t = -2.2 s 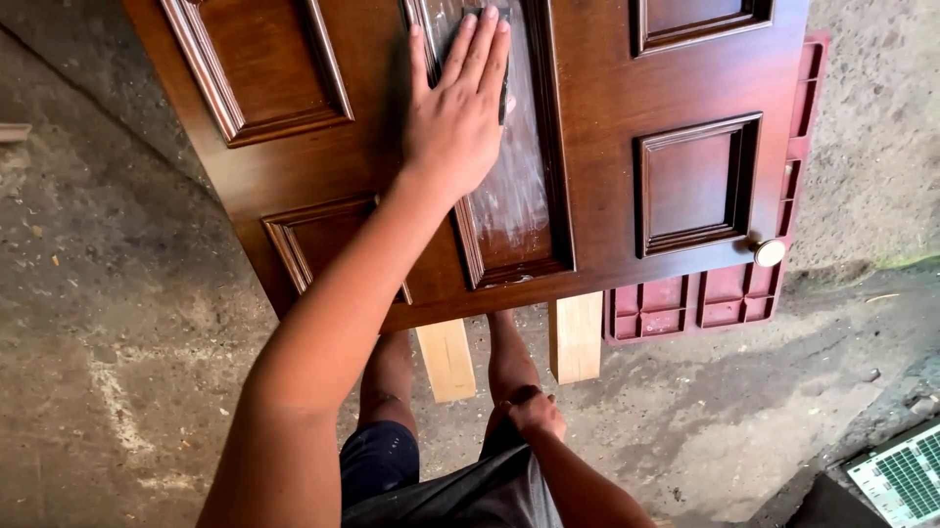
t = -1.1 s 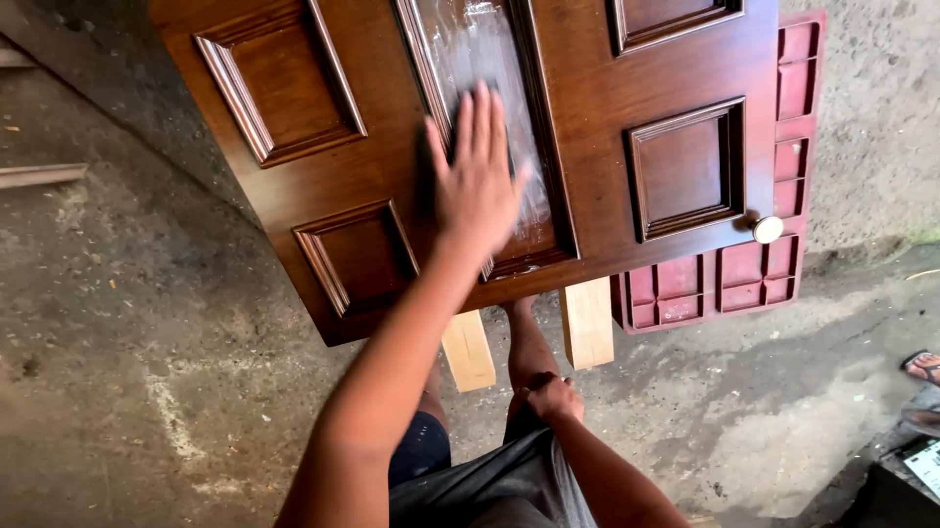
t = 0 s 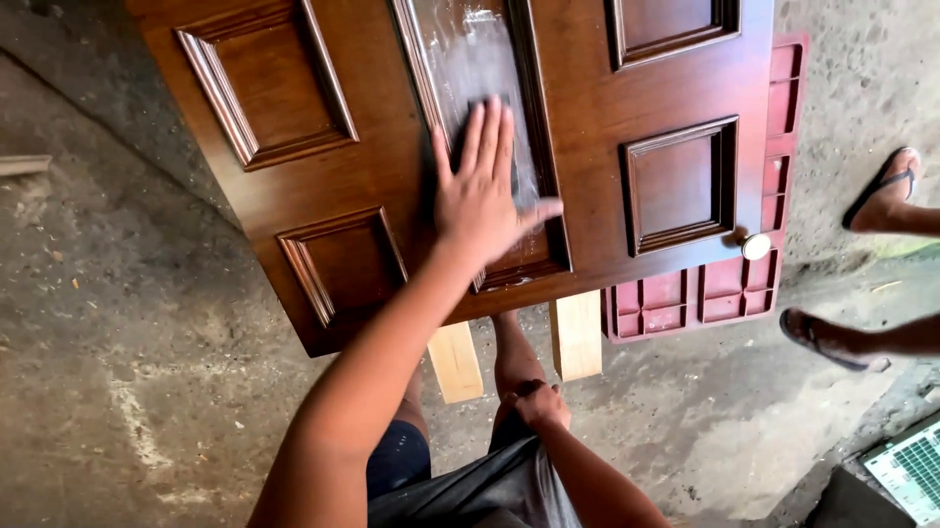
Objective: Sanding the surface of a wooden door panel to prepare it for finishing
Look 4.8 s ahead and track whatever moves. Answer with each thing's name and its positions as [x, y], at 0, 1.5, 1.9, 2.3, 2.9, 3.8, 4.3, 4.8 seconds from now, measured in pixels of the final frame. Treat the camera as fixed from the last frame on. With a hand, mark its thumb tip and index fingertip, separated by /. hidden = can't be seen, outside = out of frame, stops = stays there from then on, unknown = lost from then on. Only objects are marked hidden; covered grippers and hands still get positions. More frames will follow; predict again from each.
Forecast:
small dark gray sandpaper piece: [489, 144] [514, 221] [512, 238] [601, 173] [579, 138] [495, 121] [470, 87] [457, 68]
left hand: [572, 205]/[508, 109] [511, 109]/[475, 26] [486, 156]/[474, 41] [493, 166]/[494, 64] [503, 183]/[484, 47] [420, 449]/[450, 405] [404, 440]/[380, 389] [405, 418]/[380, 379]
right hand: [506, 395]/[533, 390] [526, 232]/[538, 170] [524, 243]/[519, 196] [617, 191]/[630, 182] [597, 156]/[612, 146] [508, 161]/[475, 90] [460, 137]/[450, 68] [466, 115]/[438, 46]

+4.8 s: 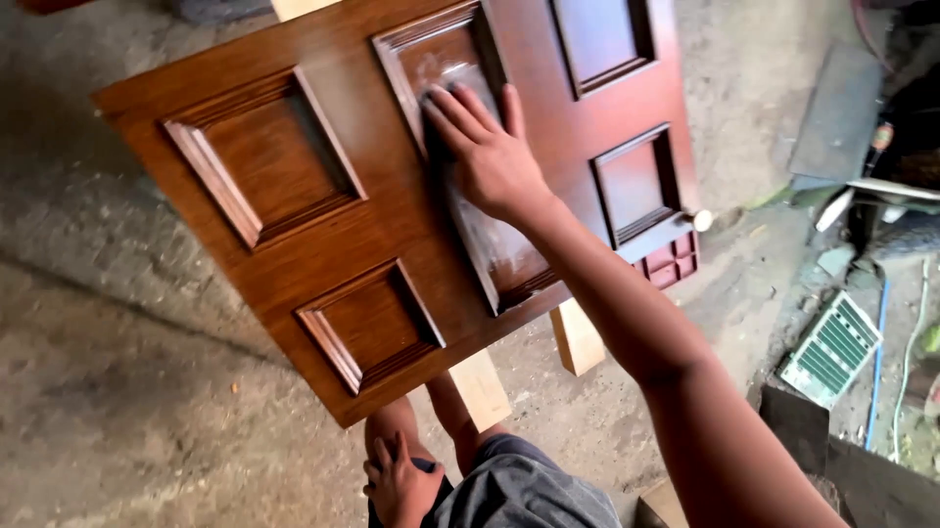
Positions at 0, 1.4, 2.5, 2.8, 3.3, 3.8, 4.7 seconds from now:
small dark gray sandpaper piece: [451, 123] [449, 131] [431, 104] [432, 104] [448, 72] [457, 76] [462, 68]
left hand: [437, 463]/[398, 433] [411, 466]/[372, 443] stops
right hand: [460, 161]/[427, 106] [459, 163]/[424, 102] [444, 161]/[405, 82] [448, 161]/[409, 83] [461, 126]/[423, 50] [473, 119]/[433, 50] [484, 104]/[449, 56]

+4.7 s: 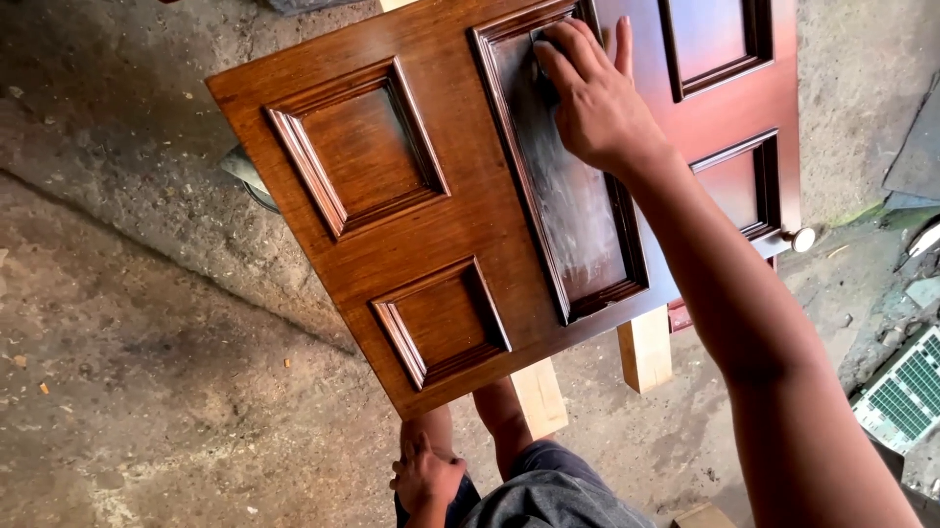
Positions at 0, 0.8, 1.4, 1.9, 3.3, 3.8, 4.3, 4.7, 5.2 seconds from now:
small dark gray sandpaper piece: [558, 62] [525, 80] [537, 95] [534, 102] [523, 73] [532, 86] [538, 125] [545, 66] [572, 111]
right hand: [576, 100]/[544, 48] [531, 112]/[499, 56] [543, 130]/[514, 82] [546, 139]/[510, 92] [529, 109]/[497, 48] [540, 120]/[507, 65] [548, 159]/[513, 103] [556, 97]/[522, 48] [575, 142]/[552, 89]

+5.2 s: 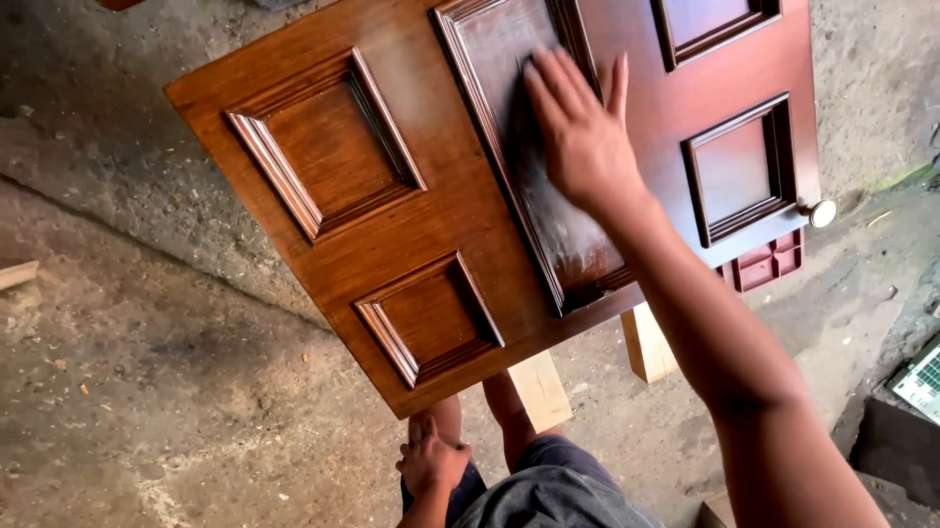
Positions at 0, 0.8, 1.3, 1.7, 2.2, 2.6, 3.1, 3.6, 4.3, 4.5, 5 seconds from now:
small dark gray sandpaper piece: [552, 89] [536, 52] [496, 60] [545, 64] [544, 106] [564, 120] [661, 151] [830, 50] [845, 42] [879, 41] [549, 129]
left hand: [466, 444]/[427, 416] [467, 444]/[431, 416] [470, 444]/[431, 416] [469, 444]/[431, 416] [466, 447]/[431, 416] [466, 443]/[432, 410] [380, 390]/[400, 392] [321, 285]/[323, 278] [321, 279]/[329, 278] [323, 278]/[325, 284] [487, 473]/[443, 441]
right hand: [557, 124]/[529, 68] [548, 88]/[512, 37] [507, 98]/[473, 38] [548, 99]/[523, 47] [557, 147]/[522, 86] [570, 146]/[543, 106] [671, 172]/[659, 133] [847, 54]/[848, 77] [865, 50]/[878, 76] [878, 71]/[904, 102] [566, 163]/[533, 109]

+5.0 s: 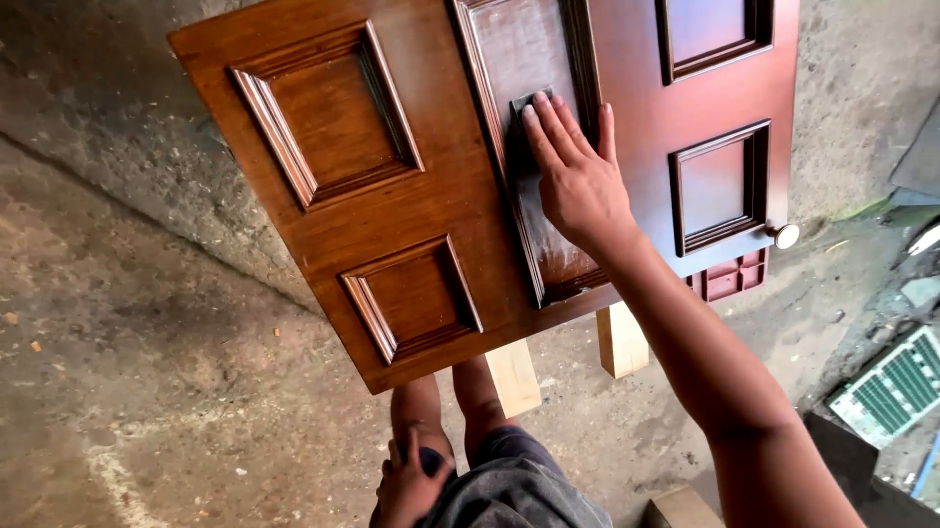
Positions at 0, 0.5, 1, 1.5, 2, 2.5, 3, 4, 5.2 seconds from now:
small dark gray sandpaper piece: [542, 132] [521, 111] [507, 63] [538, 47] [519, 92] [534, 115] [555, 140] [521, 110] [685, 341]
left hand: [451, 460]/[410, 427] [444, 443]/[404, 416] [443, 442]/[406, 415] [445, 440]/[407, 412] [444, 438]/[409, 411] [440, 438]/[406, 413] [440, 439]/[407, 416] [511, 337]/[547, 316] [566, 242]/[557, 138]
right hand: [555, 166]/[529, 111] [534, 143]/[497, 85] [523, 108]/[486, 30] [546, 96]/[508, 17] [536, 127]/[497, 69] [551, 149]/[513, 94] [559, 163]/[534, 117] [518, 143]/[495, 93] [682, 351]/[684, 341]

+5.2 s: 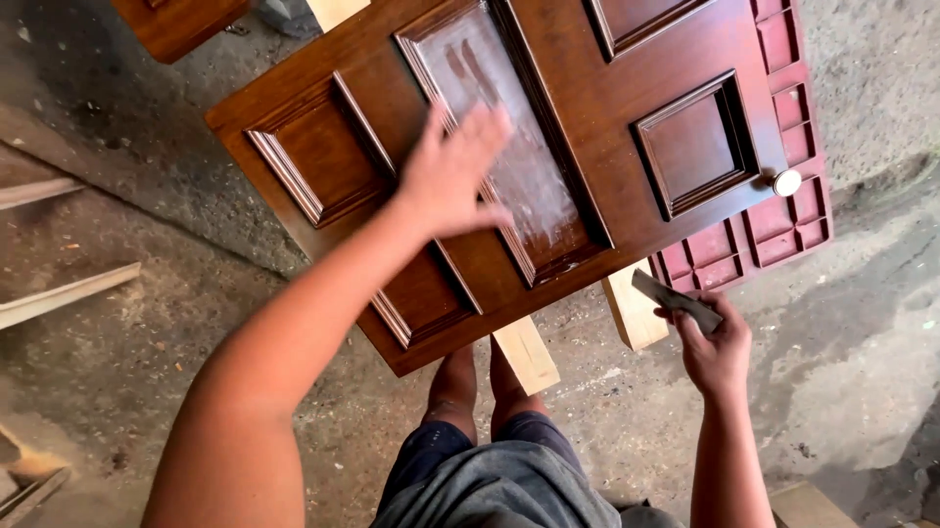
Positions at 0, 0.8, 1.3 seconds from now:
small dark gray sandpaper piece: [677, 301] [515, 238] [401, 378]
left hand: [523, 219]/[507, 127] [489, 277]/[512, 204] [378, 370]/[403, 367]
right hand: [675, 311]/[676, 301] [514, 252]/[536, 243] [381, 401]/[465, 375]

